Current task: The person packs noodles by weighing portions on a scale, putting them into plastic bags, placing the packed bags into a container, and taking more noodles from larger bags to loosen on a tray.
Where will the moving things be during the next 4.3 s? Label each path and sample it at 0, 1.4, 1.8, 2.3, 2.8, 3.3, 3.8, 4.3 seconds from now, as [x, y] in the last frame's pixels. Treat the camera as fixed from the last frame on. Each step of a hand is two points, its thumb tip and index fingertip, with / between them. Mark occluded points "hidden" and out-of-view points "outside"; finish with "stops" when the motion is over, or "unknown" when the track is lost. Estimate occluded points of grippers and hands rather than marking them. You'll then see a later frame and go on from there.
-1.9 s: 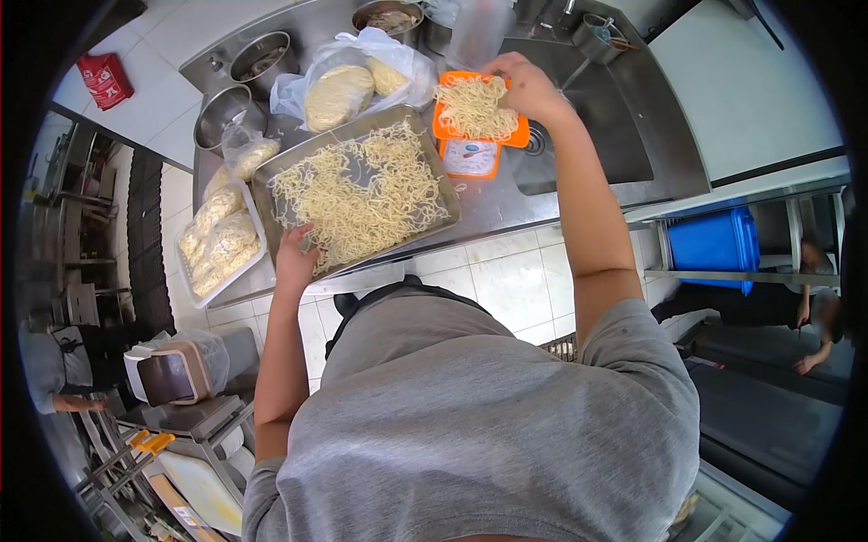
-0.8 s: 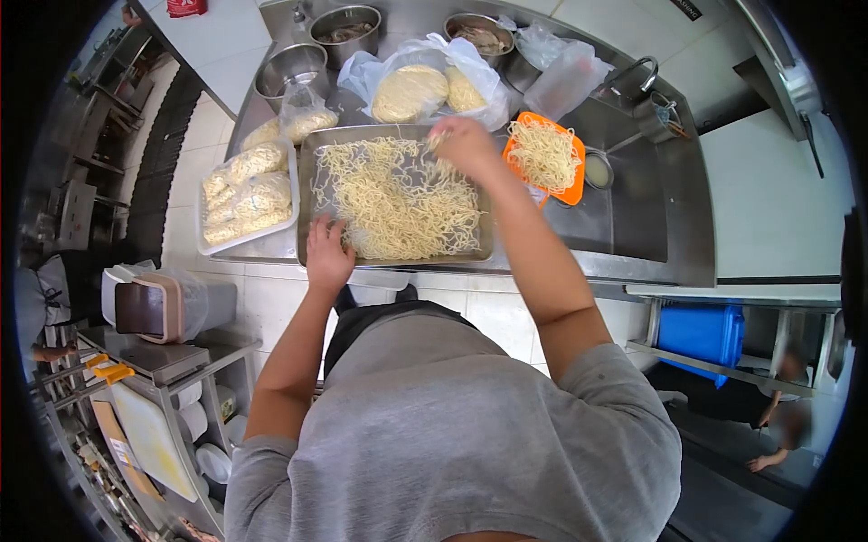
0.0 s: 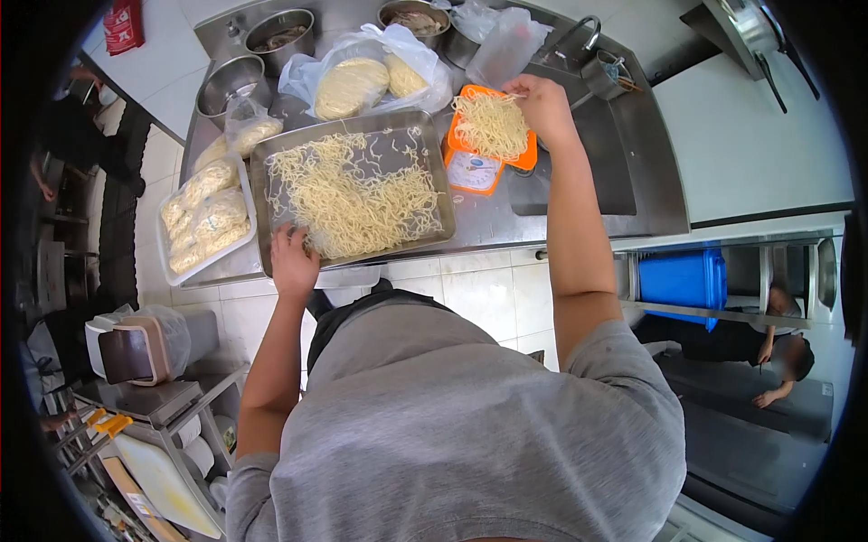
clear plastic portion bag: hidden hidden hidden hidden [617, 187] [565, 218] [577, 257] [575, 285]
bunch of clear plastic bags: [507, 46] [507, 46] [507, 42] [446, 71] [385, 4] [631, 114] [554, 2] [503, 41]
left hand: [309, 251]/[303, 230] [309, 251]/[303, 230] [309, 251]/[302, 231] [380, 140]/[376, 120] [358, 56]/[371, 52] [607, 122]/[608, 69] [549, 10]/outside [517, 144]/[526, 87]
right hand: [517, 101]/[509, 88] [510, 13]/[507, 1] [523, 5]/outside [544, 15]/[546, 13] [696, 188]/[691, 180] [606, 150]/[613, 138] [623, 227]/[639, 220] [620, 255]/[627, 240]

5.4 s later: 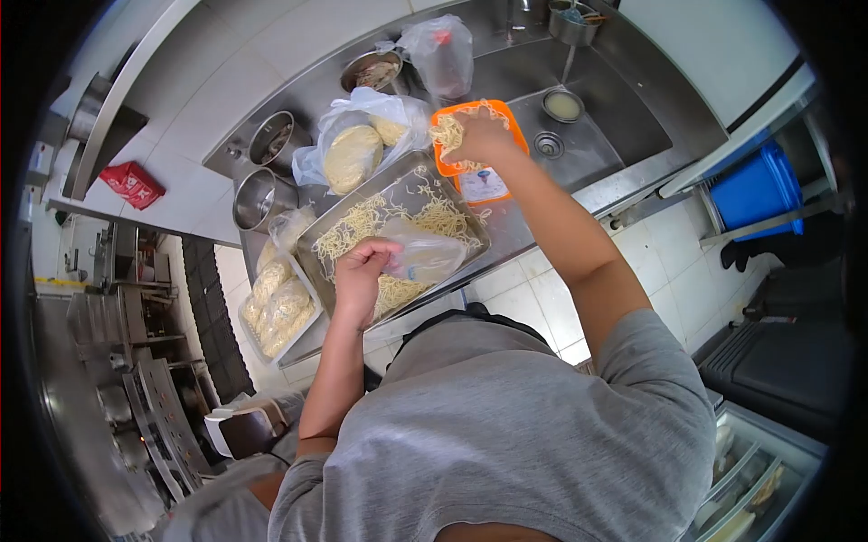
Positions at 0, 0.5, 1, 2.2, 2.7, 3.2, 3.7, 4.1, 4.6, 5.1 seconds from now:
clear plastic portion bag: [425, 253] [340, 266] [428, 222] [394, 202] [402, 206] [409, 216] [398, 214] [401, 213] [381, 218] [354, 277]
portion of yellow noodles: [461, 135] [460, 137] [386, 147] [390, 210] [397, 215] [395, 218] [392, 222] [396, 221] [376, 224] hidden
left hand: [387, 254]/[395, 248] [336, 277]/[334, 253] [414, 234]/[411, 212] [382, 225]/[369, 186] [389, 227]/[378, 188] [391, 222]/[380, 182] [377, 236]/[369, 200] [381, 235]/[375, 195] [347, 234]/[350, 200] [329, 261]/[369, 251]
right hand: [453, 157]/[464, 112] [463, 132]/[465, 119] [379, 151]/[381, 125] [441, 119]/[435, 123] [442, 157]/[456, 136] [374, 167]/[380, 178] [489, 219]/[475, 215] [433, 198]/[432, 189] [383, 226]/[376, 215] [362, 267]/[348, 258]

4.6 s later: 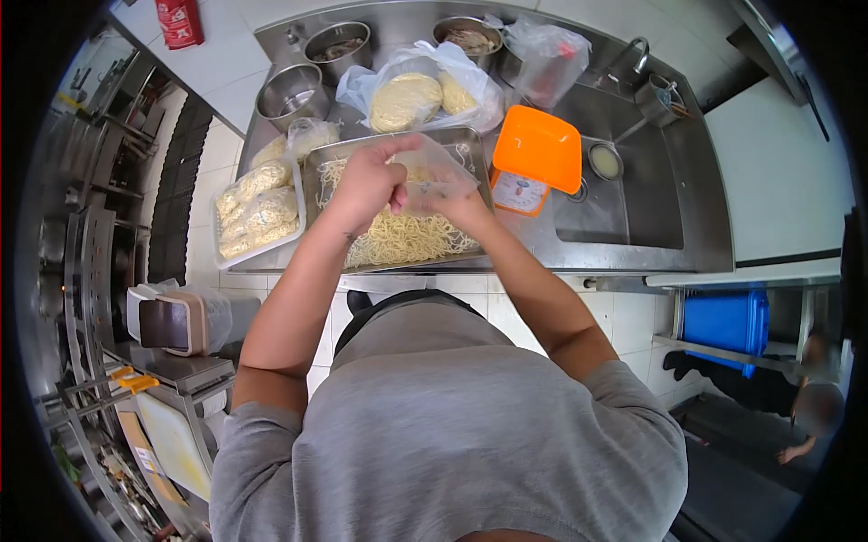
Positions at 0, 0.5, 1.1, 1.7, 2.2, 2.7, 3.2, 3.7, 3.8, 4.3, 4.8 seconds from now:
clear plastic portion bag: [430, 176] [369, 220] [351, 259] [305, 192] [239, 195] [227, 235] stops
portion of yellow noodles: [420, 179] hidden hidden [304, 206] [241, 204] [227, 235] stops
portion of yellow noodles: hidden hidden hidden hidden hidden hidden hidden hidden hidden [379, 164] [574, 33]
left hand: [394, 175]/[411, 142] [351, 191]/[391, 200] [357, 217]/[379, 225] [278, 213]/[301, 192] [227, 203]/[241, 178] [215, 250]/[220, 232] [239, 225]/[234, 203] [295, 268]/[295, 251] [309, 265]/[307, 247] [316, 260]/[310, 242] [318, 261]/[302, 235]
right hand: [424, 185]/[423, 170] [388, 214]/[380, 198] [363, 246]/[349, 229] [310, 159]/[324, 166] [236, 176]/[247, 161] [256, 181]/[264, 153] [453, 196]/[474, 199] [359, 172]/[375, 160] [354, 207]/[359, 184] [384, 179]/[387, 147] [568, 25]/[574, 4]

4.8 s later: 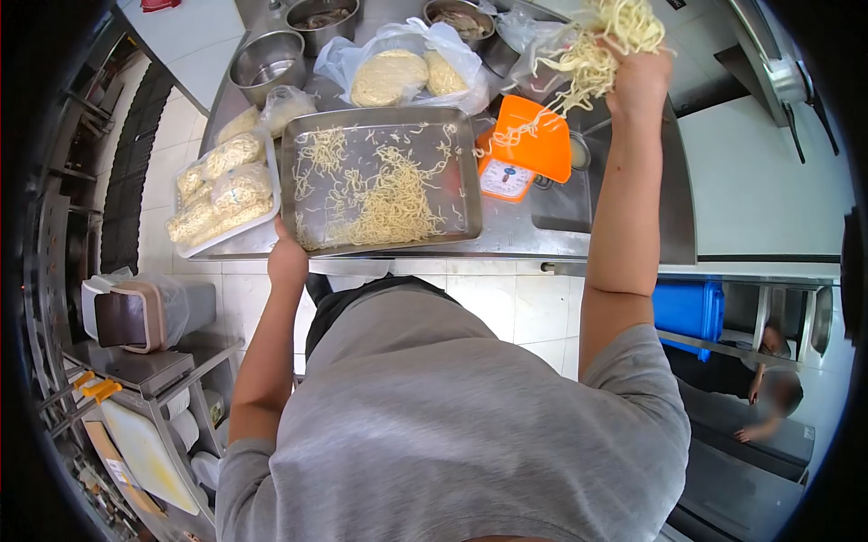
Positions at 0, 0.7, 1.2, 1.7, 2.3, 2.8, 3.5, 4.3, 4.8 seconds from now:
bunch of clear plastic bags: [545, 61] [545, 61] [545, 61] [545, 61] [545, 61] [545, 61] [545, 61] [549, 56] [576, 44]
portion of yellow noodles: [606, 43] [521, 134] [532, 135] stops
left hand: [291, 245]/[273, 216] [291, 239]/[275, 217] [291, 241]/[272, 219] [291, 242]/[274, 221] [292, 243]/[275, 218] [291, 243]/[275, 219] [291, 243]/[274, 219] [299, 238]/[274, 216] [423, 149]/[418, 126]
right hand: [603, 35]/[611, 17] [530, 153]/[516, 113] [447, 138]/[441, 112] [397, 204]/[389, 186] [544, 119]/[546, 97] [560, 117]/[554, 108] [587, 78]/[588, 74] [580, 14]/[582, 12] [612, 10]/[617, 3]

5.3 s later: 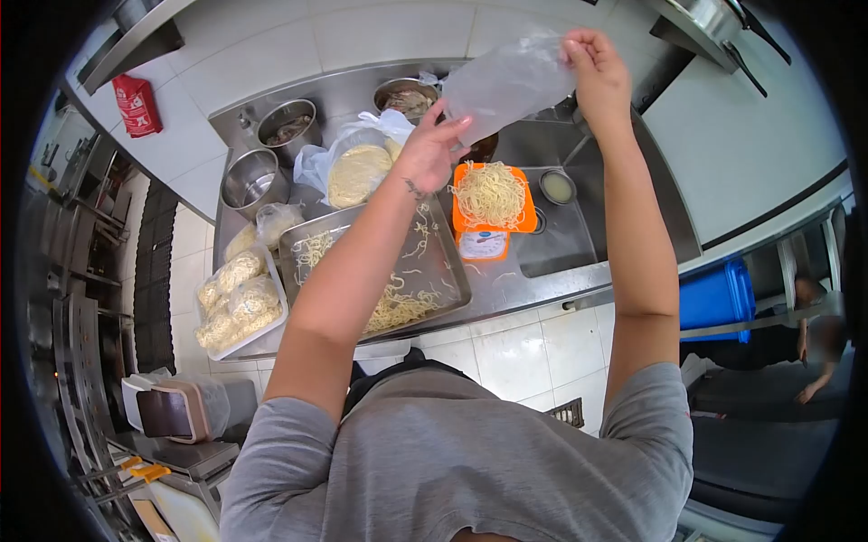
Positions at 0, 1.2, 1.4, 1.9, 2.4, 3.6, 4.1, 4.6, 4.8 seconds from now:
clear plastic portion bag: hidden [313, 247] [333, 265] [334, 257] [386, 269] [320, 230] [252, 219] [244, 218] [281, 251]
bunch of clear plastic bags: [509, 84] [304, 187] [307, 180] stops
portion of yellow noodles: [490, 195] [479, 195] [472, 193] [482, 178] [389, 227] [323, 249] [246, 234] [233, 240] [275, 261]
left hand: [467, 120]/[457, 104] [310, 270]/[290, 235] [369, 289]/[362, 257] [346, 271]/[351, 254] [390, 265]/[391, 245] [312, 243]/[304, 201] [228, 227]/[227, 185] [232, 238]/[241, 188] [270, 262]/[277, 217]
right hand: [570, 42]/[570, 38] [466, 191]/[496, 166] [464, 209]/[485, 181] [481, 178]/[478, 166] [386, 235]/[387, 219] [450, 224]/[449, 196] [407, 220]/[419, 216] [324, 255]/[325, 248] [340, 222]/[338, 213]

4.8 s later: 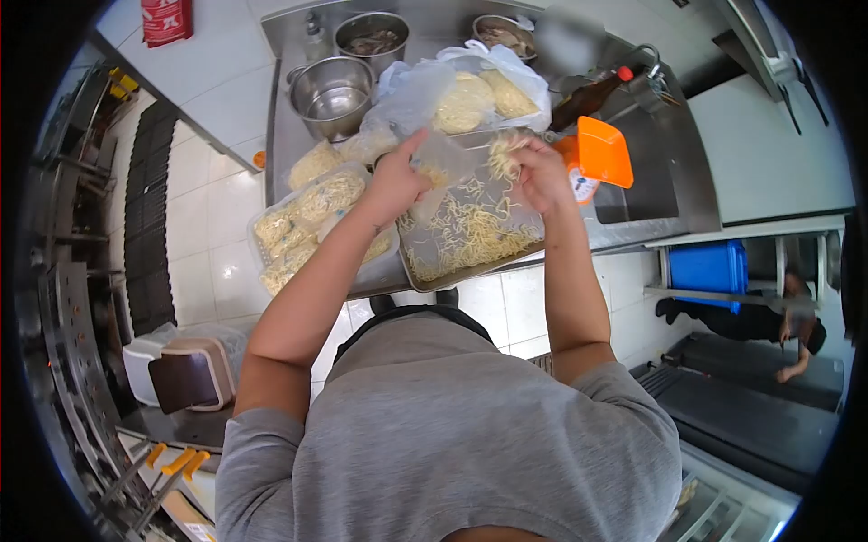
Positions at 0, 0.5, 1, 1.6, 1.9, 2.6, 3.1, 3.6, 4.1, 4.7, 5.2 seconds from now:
clear plastic portion bag: [438, 172] [435, 175] [432, 181] [431, 168] [431, 181] [375, 219] [291, 236] stops
portion of yellow noodles: [430, 183] [426, 190] [422, 200] [421, 185] [429, 204] [376, 233] [291, 236] stops
left hand: [426, 184]/[428, 132] [422, 186]/[420, 137] [404, 177]/[394, 146] [410, 164]/[420, 153] [427, 213]/[433, 178] [344, 233]/[345, 210] [270, 261]/[269, 260] [316, 251]/[276, 219] stops
right hand: [510, 151]/[506, 142] [450, 177]/[442, 159] [429, 206]/[448, 169] [443, 161]/[443, 167] [455, 145]/[462, 156] [365, 204]/[369, 188] [362, 204]/[355, 181] [402, 167]/[402, 153] [473, 106]/[473, 96] [511, 80]/[515, 78] [502, 77]/[500, 76]

